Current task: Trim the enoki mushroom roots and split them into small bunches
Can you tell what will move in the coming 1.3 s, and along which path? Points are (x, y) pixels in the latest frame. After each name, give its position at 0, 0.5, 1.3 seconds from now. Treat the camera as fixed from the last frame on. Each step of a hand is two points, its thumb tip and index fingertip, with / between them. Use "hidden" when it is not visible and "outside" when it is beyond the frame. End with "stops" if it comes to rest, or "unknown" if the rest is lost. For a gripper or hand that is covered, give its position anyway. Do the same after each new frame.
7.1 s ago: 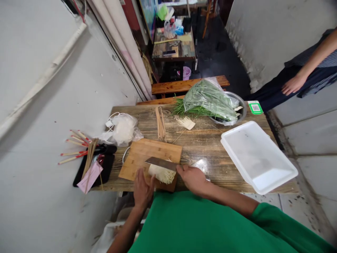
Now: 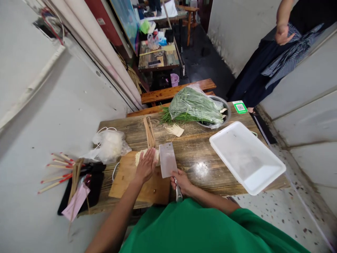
enoki mushroom bunch: (147, 158) (152, 156) (151, 177)
steel cleaver: (168, 162) (177, 158) (156, 175)
left hand: (156, 160)/(156, 149) (154, 167)/(155, 149) (158, 178)/(153, 166)
right hand: (171, 171)/(173, 173) (178, 167)/(179, 171) (172, 193)/(168, 185)

